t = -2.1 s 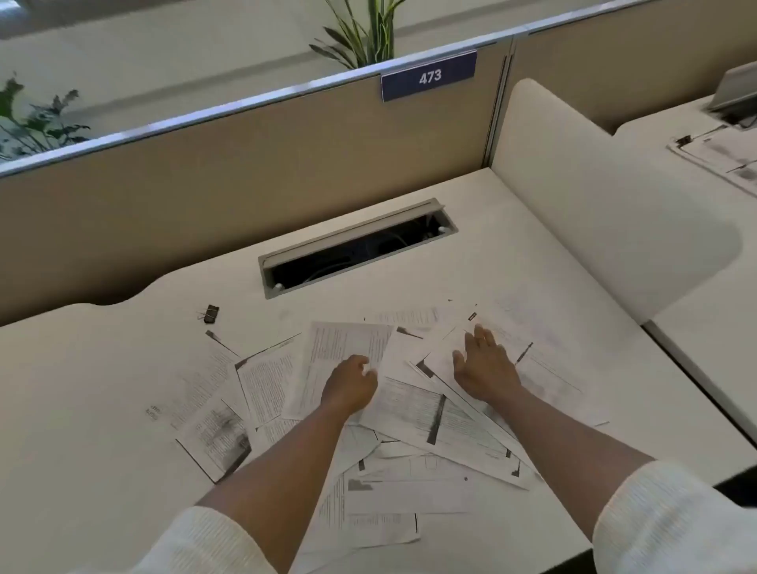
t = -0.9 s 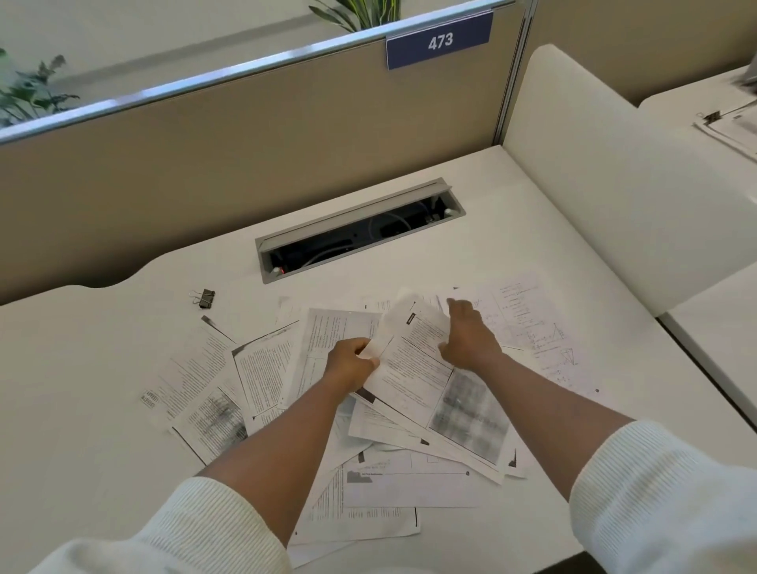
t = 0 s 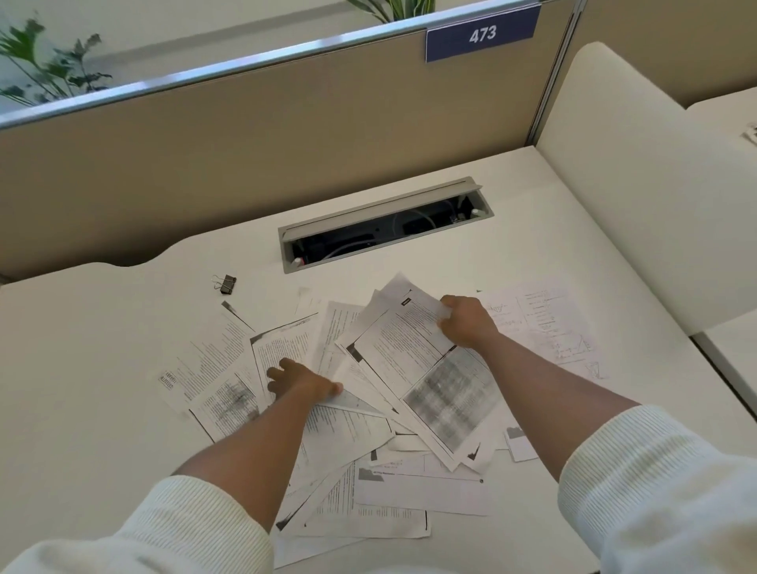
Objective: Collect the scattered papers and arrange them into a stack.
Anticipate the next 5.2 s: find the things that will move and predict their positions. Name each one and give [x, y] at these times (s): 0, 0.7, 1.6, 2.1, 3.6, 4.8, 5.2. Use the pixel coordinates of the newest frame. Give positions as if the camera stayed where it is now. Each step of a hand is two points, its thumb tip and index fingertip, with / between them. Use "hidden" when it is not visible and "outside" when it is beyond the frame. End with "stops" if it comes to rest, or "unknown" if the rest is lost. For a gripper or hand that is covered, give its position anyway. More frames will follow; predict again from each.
stack of printed papers: [426, 369] [397, 363] [389, 346] [369, 338] [400, 352] [371, 348] [374, 354]
printed sheets with a dark smudge: [231, 408] [231, 408] [231, 408] [231, 408] [246, 426] [218, 423] [197, 392]
printed sheets with a black stripe: [317, 402] [317, 402] [290, 393] [288, 392] [294, 345] stops
left hand: [339, 387]/[279, 365] [306, 348]/[322, 344] [285, 366]/[242, 371] [303, 398]/[252, 400] [311, 358]/[250, 361] [245, 411]/[236, 426] [203, 368]/[214, 394]
right hand: [446, 320]/[439, 318] [428, 316]/[425, 309] [417, 308]/[415, 300] [408, 322]/[410, 306] [434, 326]/[436, 313] [410, 319]/[409, 306] [404, 319]/[410, 314]

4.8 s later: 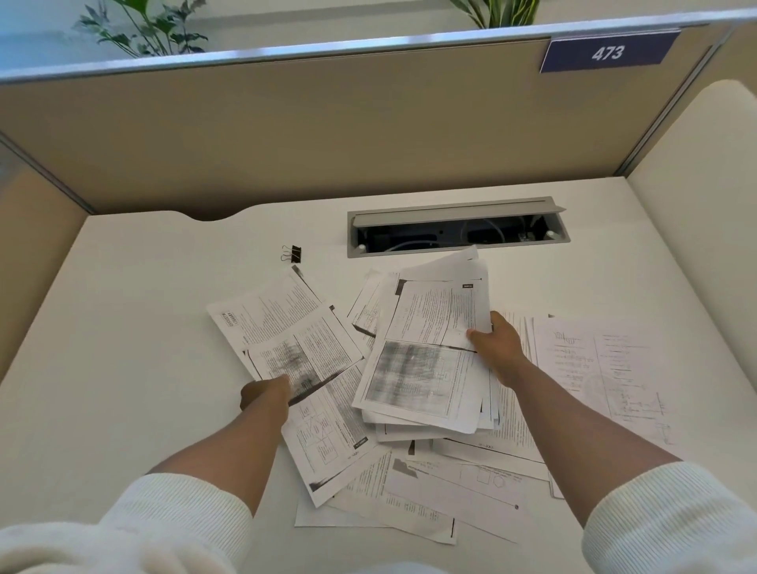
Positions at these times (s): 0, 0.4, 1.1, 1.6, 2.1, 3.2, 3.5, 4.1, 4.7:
stack of printed papers: [426, 349] [428, 355] [426, 360] [432, 349] [388, 326] [397, 250] [385, 290] [389, 301] [419, 303]
printed sheets with a dark smudge: [305, 391] [303, 354] [277, 321] [341, 298] [381, 326] [389, 264] [385, 293] [389, 304] [420, 305]
left hand: [292, 382]/[281, 394] [265, 332]/[268, 358] [257, 301]/[269, 314] [303, 277]/[319, 297] [355, 299]/[332, 300] [354, 291]/[350, 276] [357, 278]/[346, 256] [360, 289]/[346, 266] [340, 318]/[333, 307]
right hand: [473, 329]/[472, 316] [467, 328]/[472, 323] [471, 344]/[465, 328] [448, 334]/[449, 317] [443, 300]/[434, 300] [431, 271]/[439, 252] [419, 289]/[427, 265] [422, 299]/[427, 272] [463, 309]/[460, 292]

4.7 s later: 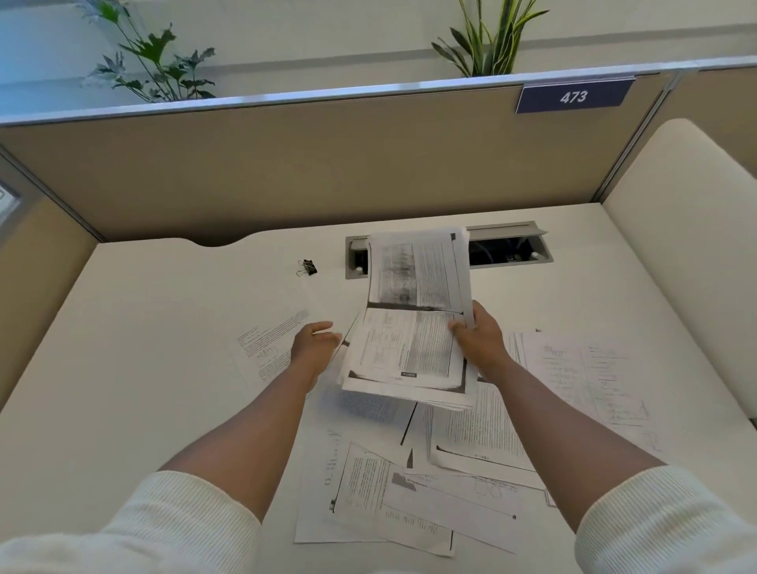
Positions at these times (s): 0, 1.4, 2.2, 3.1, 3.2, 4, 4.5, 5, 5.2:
stack of printed papers: [414, 317] [428, 338] [425, 343] [421, 350] [424, 349] [385, 323] [382, 274] [371, 281] [377, 286]
printed sheets with a dark smudge: [414, 317] [428, 338] [425, 343] [421, 350] [424, 349] hidden hidden hidden hidden
printed sheets with a black stripe: [364, 402] [347, 374] [349, 396] [309, 314] [321, 294] [375, 308] [367, 274] [363, 277] [369, 277]
left hand: [339, 334]/[332, 324] [316, 376]/[306, 359] [334, 402]/[329, 390] [308, 300]/[321, 302] [308, 286]/[324, 282] [348, 316]/[349, 308] [351, 279]/[347, 266] [340, 285]/[336, 278] [341, 287]/[339, 280]
right hand: [455, 322]/[451, 307] [467, 341]/[461, 325] [464, 347]/[460, 331] [465, 355]/[457, 338] [460, 354]/[453, 338] [426, 326]/[417, 317] [402, 271]/[402, 262] [415, 264]/[399, 263] [395, 287]/[405, 277]

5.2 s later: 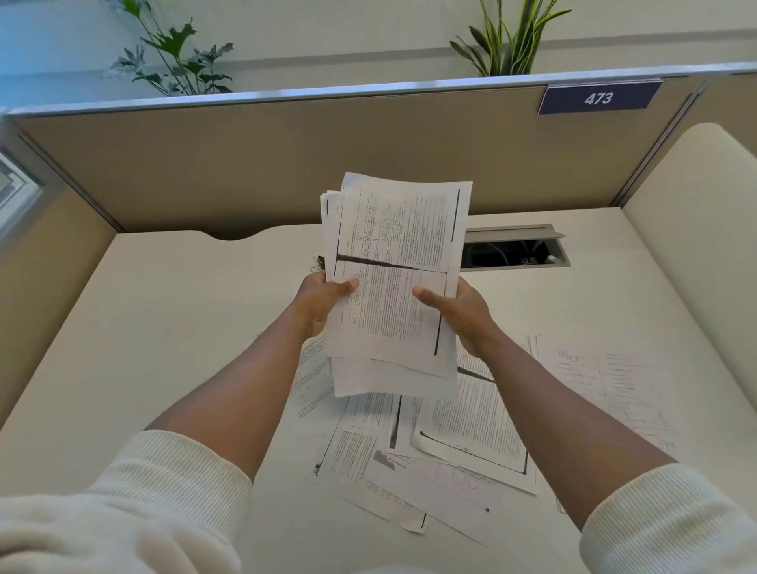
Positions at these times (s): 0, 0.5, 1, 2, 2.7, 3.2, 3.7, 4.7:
stack of printed papers: [394, 284] [402, 289] [400, 313] [425, 326] [425, 358] [420, 357] [428, 340] [399, 315]
printed sheets with a black stripe: [394, 275] [402, 286] [400, 313] [425, 326] [425, 358] [420, 357] [443, 340] hidden
white typed sheet: [310, 367] [310, 367] [310, 367] hidden [297, 342] [279, 303] [365, 329] [397, 307]
left hand: [358, 285]/[355, 278] [376, 282]/[369, 263] [376, 314]/[375, 293] unknown
right hand: [414, 286]/[423, 276] [422, 292]/[437, 271] [431, 324]/[427, 307] [462, 335]/[455, 317] [468, 362]/[456, 345] [457, 359]/[449, 344] [441, 340]/[440, 325] [423, 301]/[419, 299]

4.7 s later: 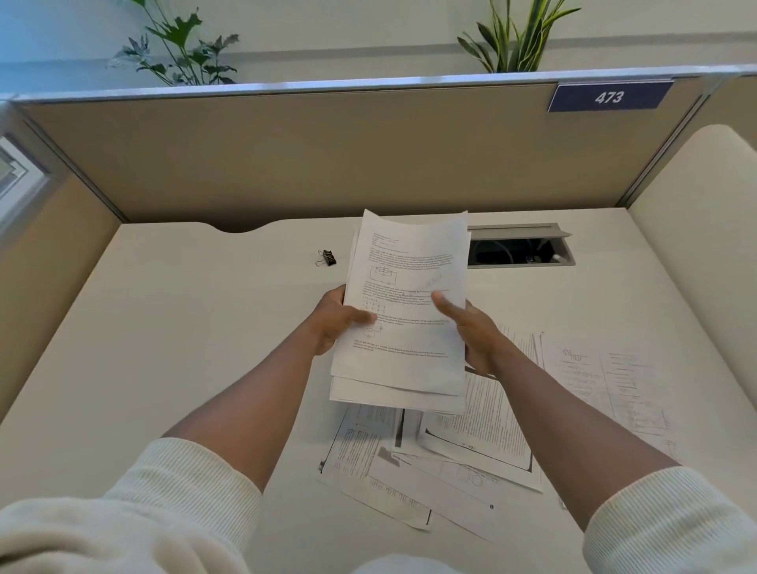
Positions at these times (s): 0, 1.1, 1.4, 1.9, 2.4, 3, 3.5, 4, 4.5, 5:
stack of printed papers: [406, 310] [454, 312] [501, 314] [522, 339] [521, 345] [517, 356] [508, 362] [495, 366] [478, 366] [460, 389]
white typed sheet: [406, 302] [457, 312] [506, 313] [528, 338] [527, 344] [524, 355] [515, 361] [500, 366] [483, 366] [465, 388]
black-bordered printed sheets: [483, 420] [483, 420] [483, 420] [483, 420] [486, 409] [479, 413] [442, 372] [422, 357] [399, 296] [455, 300]
left hand: [376, 323]/[374, 299] [392, 340]/[377, 319] [416, 365]/[380, 356] [449, 397]/[401, 363] [433, 388]/[415, 369] [437, 392]/[415, 367] [386, 368]/[387, 356] [388, 351]/[360, 341] [345, 284]/[341, 275] [391, 301]/[388, 296]
right hand: [431, 296]/[426, 294] [489, 317]/[489, 304] [530, 328]/[536, 314] [554, 355]/[556, 338] [554, 359]/[557, 342] [551, 367]/[551, 351] [544, 374]/[541, 357] [530, 377]/[525, 359] [518, 380]/[511, 359] [486, 359]/[487, 343]

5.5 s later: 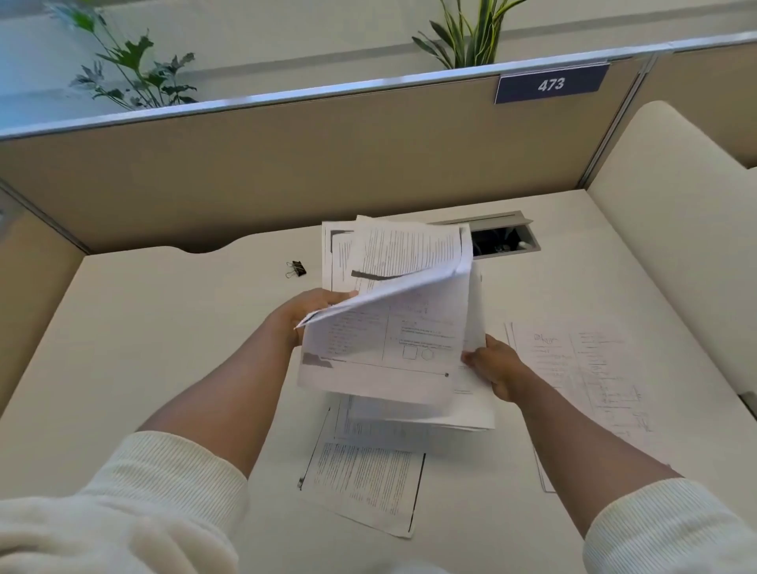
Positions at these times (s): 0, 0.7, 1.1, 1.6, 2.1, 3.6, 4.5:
stack of printed papers: [450, 385] [408, 331] [401, 321] [398, 284] [390, 289] [396, 289] [395, 306]
black-bordered printed sheets: [390, 302] [402, 316] [401, 312] [397, 278] [390, 289] [395, 289] [395, 307]
left hand: [346, 338]/[352, 334] [370, 323]/[366, 309] [375, 321]/[366, 298] [366, 302]/[362, 286] [364, 290]/[349, 269] [367, 290]/[358, 278] [337, 236]/[349, 259]
right hand: [464, 358]/[460, 341] [449, 354]/[441, 332] [456, 287]/[429, 295] [432, 299]/[435, 278] [422, 300]/[430, 279] [424, 302]/[429, 282] [423, 302]/[427, 287]

